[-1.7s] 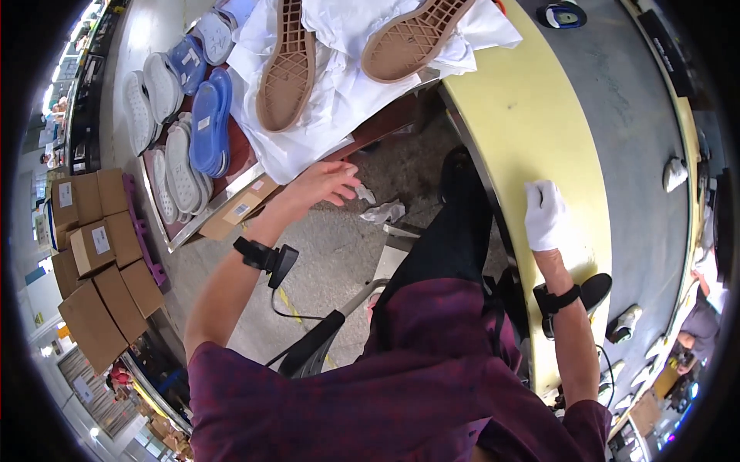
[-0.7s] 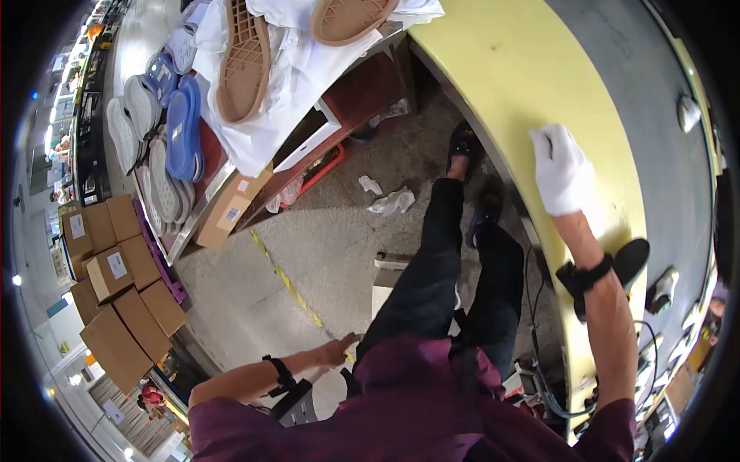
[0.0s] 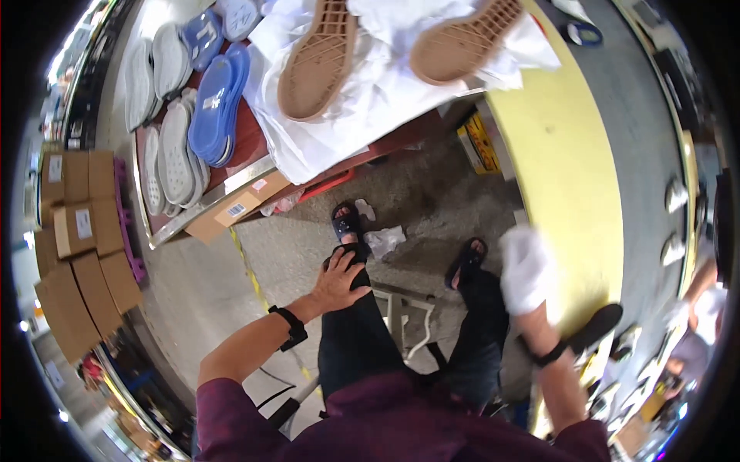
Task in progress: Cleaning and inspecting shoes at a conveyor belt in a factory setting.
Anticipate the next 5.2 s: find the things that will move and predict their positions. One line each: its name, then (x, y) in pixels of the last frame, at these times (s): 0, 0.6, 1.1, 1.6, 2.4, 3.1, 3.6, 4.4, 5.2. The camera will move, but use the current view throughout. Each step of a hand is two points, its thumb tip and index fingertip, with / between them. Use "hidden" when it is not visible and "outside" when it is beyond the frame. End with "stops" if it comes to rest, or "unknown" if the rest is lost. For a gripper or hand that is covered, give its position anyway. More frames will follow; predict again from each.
crumpled white tissue paper: (385, 240) hidden hidden (373, 225) (549, 377) (552, 371) (563, 366) (552, 404) (574, 361)
left hand: (364, 286)/(361, 264) (369, 290)/(365, 270) (355, 288)/(345, 277) (371, 262)/(372, 250) (401, 345)/(401, 337) (373, 356)/(366, 357) (435, 277)/(435, 268) (541, 387)/(546, 383) (574, 338)/(609, 317)
right hand: (507, 239)/(507, 242) (379, 269)/(383, 268) (290, 271)/(292, 274) (398, 244)/(397, 247) (550, 386)/(567, 385) (521, 378)/(541, 366) (544, 369)/(557, 366) (537, 415)/(555, 407) (573, 359)/(572, 353)

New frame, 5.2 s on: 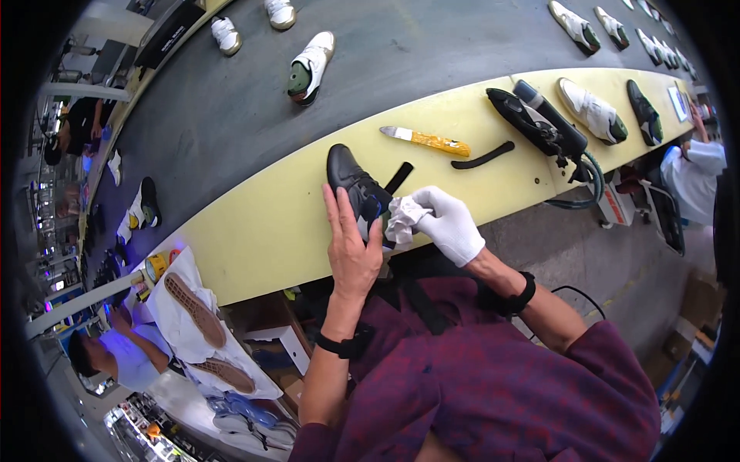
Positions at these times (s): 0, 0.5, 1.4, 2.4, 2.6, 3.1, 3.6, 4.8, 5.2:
crumpled white tissue paper: (404, 218) (390, 213) (378, 215) (381, 217) (381, 217) (380, 218) (388, 216) (387, 229) (394, 226)
black strap sneaker with green last: (360, 192) (361, 186) (361, 178) (358, 182) (359, 181) (362, 183) (363, 185) (366, 209) (370, 211)
yellow-handled knife: (425, 140) (425, 140) (425, 140) (414, 136) (422, 122) (418, 228) (419, 230) (406, 227) (412, 232)
left hand: (377, 220)/(337, 187) (372, 225)/(348, 187) (365, 221)/(345, 185) (367, 229)/(344, 184) (369, 230)/(345, 184) (371, 230)/(349, 184) (371, 231)/(349, 184) (344, 183)/(320, 162) (342, 167)/(335, 160)
right hand: (407, 211)/(408, 204) (392, 208)/(406, 208) (380, 219)/(392, 209) (426, 147)/(435, 136) (433, 139)/(442, 128) (435, 238)/(442, 234) (428, 241)/(439, 247) (411, 235)/(425, 246) (413, 242)/(428, 255)

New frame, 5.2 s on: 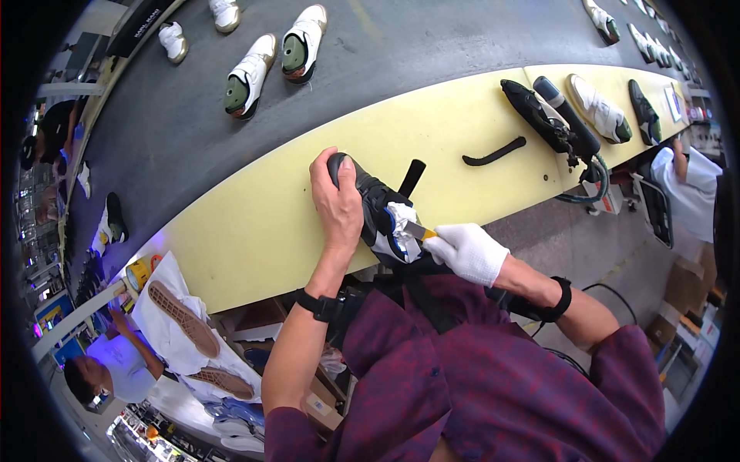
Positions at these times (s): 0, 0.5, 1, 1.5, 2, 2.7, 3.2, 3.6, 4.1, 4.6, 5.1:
crumpled white tissue paper: (402, 225) (388, 221) (405, 215) (397, 228) (409, 255) (407, 252) (401, 247) (427, 255) (441, 254) hidden hidden
black strap sneaker with green last: (375, 208) (373, 209) (382, 210) (379, 210) (400, 220) (404, 225) (396, 212) (414, 218) (427, 228) (430, 220) (437, 220)
yellow-handled knife: (423, 232) (406, 218) (428, 213) (409, 216) (426, 242) (429, 241) (424, 240) (445, 250) (458, 244) (473, 249) (479, 247)
left hand: (345, 161)/(335, 152) (341, 162)/(334, 154) (353, 159)/(340, 150) (349, 161)/(341, 150) (389, 164)/(379, 149) (409, 161)/(401, 146) (384, 186)/(377, 184) (395, 195)/(389, 192) (415, 169)/(399, 152) (409, 171)/(394, 156) (414, 170)/(403, 151)
right hand: (425, 243)/(439, 255) (402, 227)/(424, 232) (434, 221)/(452, 225) (409, 228)/(427, 230) (421, 246)/(430, 263) (422, 246)/(427, 246) (422, 243)/(429, 252) (446, 254)/(455, 262) (458, 249)/(465, 258) (480, 260)/(486, 272) (481, 258)/(487, 264)

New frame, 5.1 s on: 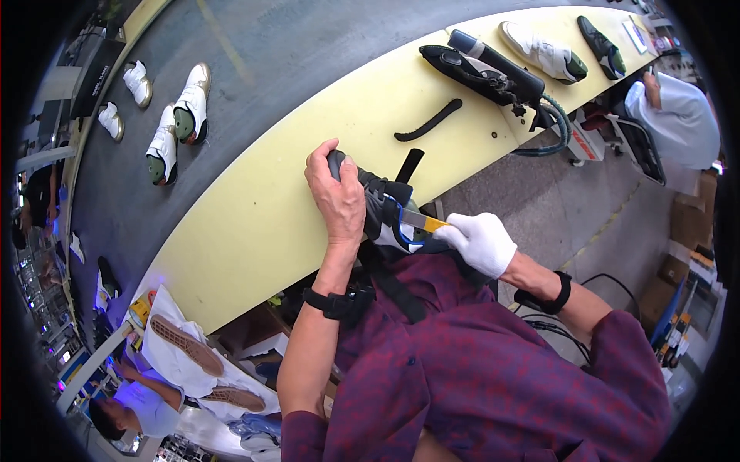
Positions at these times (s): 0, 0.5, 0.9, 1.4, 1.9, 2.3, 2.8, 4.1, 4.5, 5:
black strap sneaker with green last: (380, 204) (380, 204) (381, 201) (382, 203) (363, 217) (366, 204) (372, 198) (375, 199) (379, 201) (368, 213)
yellow-handled knife: (429, 223) (417, 223) (411, 212) (406, 217) (382, 196) (381, 176) (389, 166) (404, 151) stops
left hand: (345, 161)/(333, 146) (341, 163)/(332, 150) (347, 156)/(337, 143) (349, 148)/(344, 140) (348, 220)/(329, 191) (358, 207)/(330, 191) (361, 203)/(336, 192) (357, 211)/(339, 187) (364, 206)/(340, 184) (347, 195)/(302, 188)
right hand: (437, 234)/(448, 239) (418, 227)/(433, 231) (417, 213)/(424, 226) (415, 218)/(420, 232) (383, 180)/(396, 175) (372, 153)/(386, 150) (397, 168)/(404, 148) (403, 180)/(407, 169) (405, 185)/(412, 176) (417, 216)/(425, 225)

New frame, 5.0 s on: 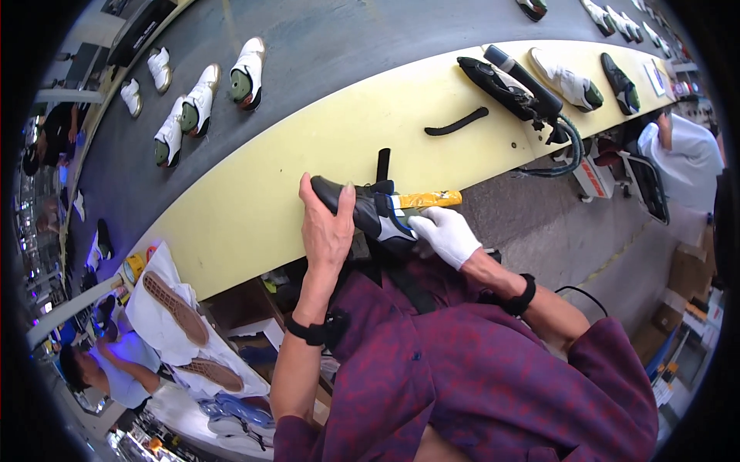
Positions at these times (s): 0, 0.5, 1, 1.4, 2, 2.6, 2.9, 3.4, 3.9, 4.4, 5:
black strap sneaker with green last: (368, 210) (374, 185) (371, 181) (377, 174) (378, 170) (386, 160) (372, 153) (290, 218) (171, 268) (179, 267) (179, 267)
yellow-handled knife: (425, 200) (401, 209) (416, 177) (419, 156) (419, 161) (430, 159) (421, 136) (354, 176) (356, 182) (316, 143) (304, 159)
left hand: (350, 191)/(308, 178) (349, 143)/(333, 125) (339, 145)/(323, 133) (376, 177)/(357, 164) (381, 183)/(359, 153) (387, 173)/(366, 169) (385, 161)/(350, 158) (271, 208)/(299, 201) (202, 262)/(168, 276) (304, 261)/(274, 243) (320, 214)/(298, 187)
right hand: (413, 221)/(420, 231) (402, 225)/(411, 233) (413, 201)/(419, 205) (405, 185)/(420, 184) (407, 187)/(419, 189) (403, 171)/(403, 172) (410, 157)/(415, 162) (365, 199)/(375, 202) (370, 205)/(380, 208) (356, 170)/(337, 145) (578, 103)/(587, 92)

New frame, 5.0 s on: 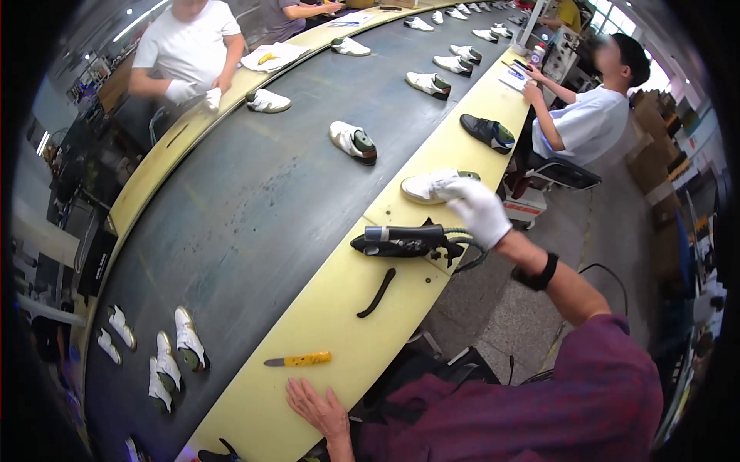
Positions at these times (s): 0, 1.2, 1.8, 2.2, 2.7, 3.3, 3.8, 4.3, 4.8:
black strap sneaker with green last: (488, 133) (422, 109) (314, 424) (314, 430) (315, 424) (302, 398) (292, 388) (300, 407) (300, 407)
left hand: (326, 392)/(299, 381) (329, 387)/(300, 381) (304, 444)/(289, 422) (316, 450)/(298, 428) (325, 440)/(306, 422) (305, 390)/(283, 397) (292, 396)/(269, 389) (300, 445)/(276, 447) outside
right hand: (449, 206)/(449, 192) (447, 142)/(441, 139) (345, 418)/(340, 421) (352, 434)/(341, 425) (355, 434)/(342, 419) (318, 388)/(313, 384) (309, 339)/(313, 345) (325, 347)/(341, 346) (324, 360)/(338, 357)

